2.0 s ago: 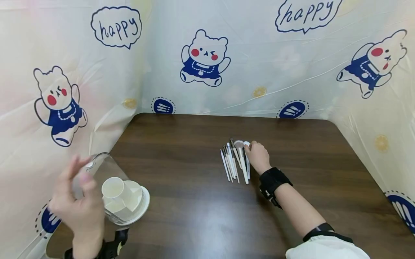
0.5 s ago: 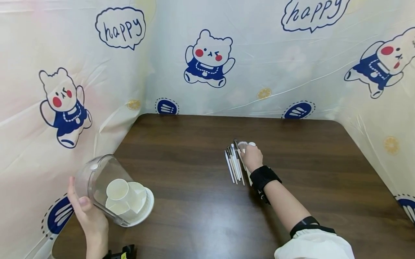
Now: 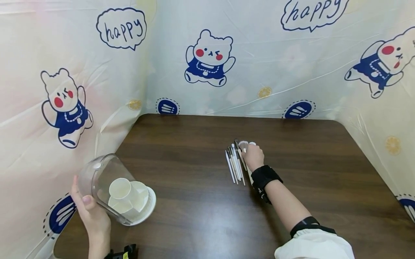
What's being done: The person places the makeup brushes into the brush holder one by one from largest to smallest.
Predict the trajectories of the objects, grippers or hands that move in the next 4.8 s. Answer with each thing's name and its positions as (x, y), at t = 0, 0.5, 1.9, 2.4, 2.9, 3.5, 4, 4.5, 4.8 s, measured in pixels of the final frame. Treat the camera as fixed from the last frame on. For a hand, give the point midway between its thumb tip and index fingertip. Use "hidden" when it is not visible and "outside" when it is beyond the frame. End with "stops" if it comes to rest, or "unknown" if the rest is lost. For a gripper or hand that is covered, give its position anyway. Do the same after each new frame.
white brush holder with clear dome lid: (121, 191) (123, 190) (148, 177) (157, 173) (163, 170) (172, 166) (178, 164) (184, 162) (186, 161)
large fluffy cream-handled makeup brush: (246, 164) (248, 161) (246, 152) (246, 150) (245, 148) (242, 146) (239, 144) (235, 141) (233, 139)
left hand: (75, 185) (79, 183) (113, 164) (125, 159) (132, 156) (143, 151) (153, 149) (160, 147) (162, 146)
right hand: (239, 153) (241, 153) (244, 143) (244, 140) (243, 138) (241, 136) (238, 133) (233, 130) (231, 129)

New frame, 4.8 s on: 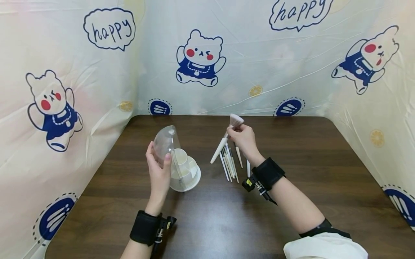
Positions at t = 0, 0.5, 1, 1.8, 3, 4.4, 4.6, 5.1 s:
white brush holder with clear dome lid: (179, 161) (184, 161) (188, 160) (190, 160) hidden (189, 160) stops
large fluffy cream-handled makeup brush: (224, 138) (218, 134) (209, 132) (197, 140) (190, 149) (189, 153) stops
left hand: (154, 147) (160, 145) (166, 145) (167, 145) unknown
right hand: (223, 128) (217, 125) (207, 124) (188, 138) (181, 151) (181, 156) stops

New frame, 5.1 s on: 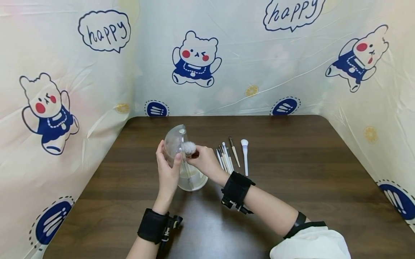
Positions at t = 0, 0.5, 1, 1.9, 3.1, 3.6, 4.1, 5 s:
right hand: (181, 157) (182, 157) (183, 157) (187, 145) (238, 143) (238, 152) (240, 151) (241, 148)

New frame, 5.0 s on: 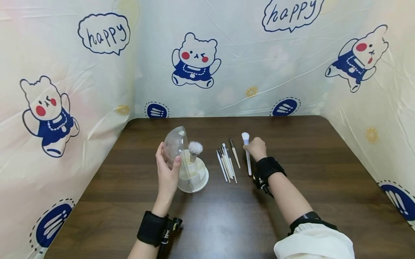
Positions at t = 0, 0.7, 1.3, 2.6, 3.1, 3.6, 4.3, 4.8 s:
lavender makeup brush with white bristles: (248, 153) (230, 133) (207, 139) (195, 159) (197, 161) (198, 163) (203, 165) (203, 166)
right hand: (241, 148) (225, 128) (200, 135) (188, 159) (188, 162) (188, 165) (190, 169) (190, 171)

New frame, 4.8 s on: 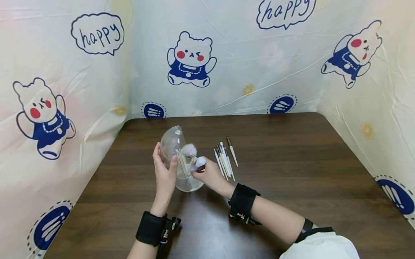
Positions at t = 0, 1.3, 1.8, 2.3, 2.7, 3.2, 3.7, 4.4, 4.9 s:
lavender makeup brush with white bristles: (196, 166) (188, 141) stops
right hand: (187, 170) (190, 180) (191, 178) (188, 182) (192, 178) (189, 178) (190, 178) (192, 173) (191, 177)

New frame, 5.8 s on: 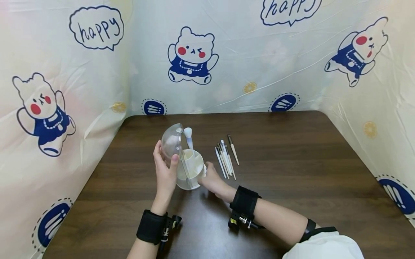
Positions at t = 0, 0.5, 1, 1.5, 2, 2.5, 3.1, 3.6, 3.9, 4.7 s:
right hand: (197, 173) (194, 171) (197, 172) (196, 171) (196, 170) (197, 169) (221, 139) (227, 142) (226, 144) (226, 148)

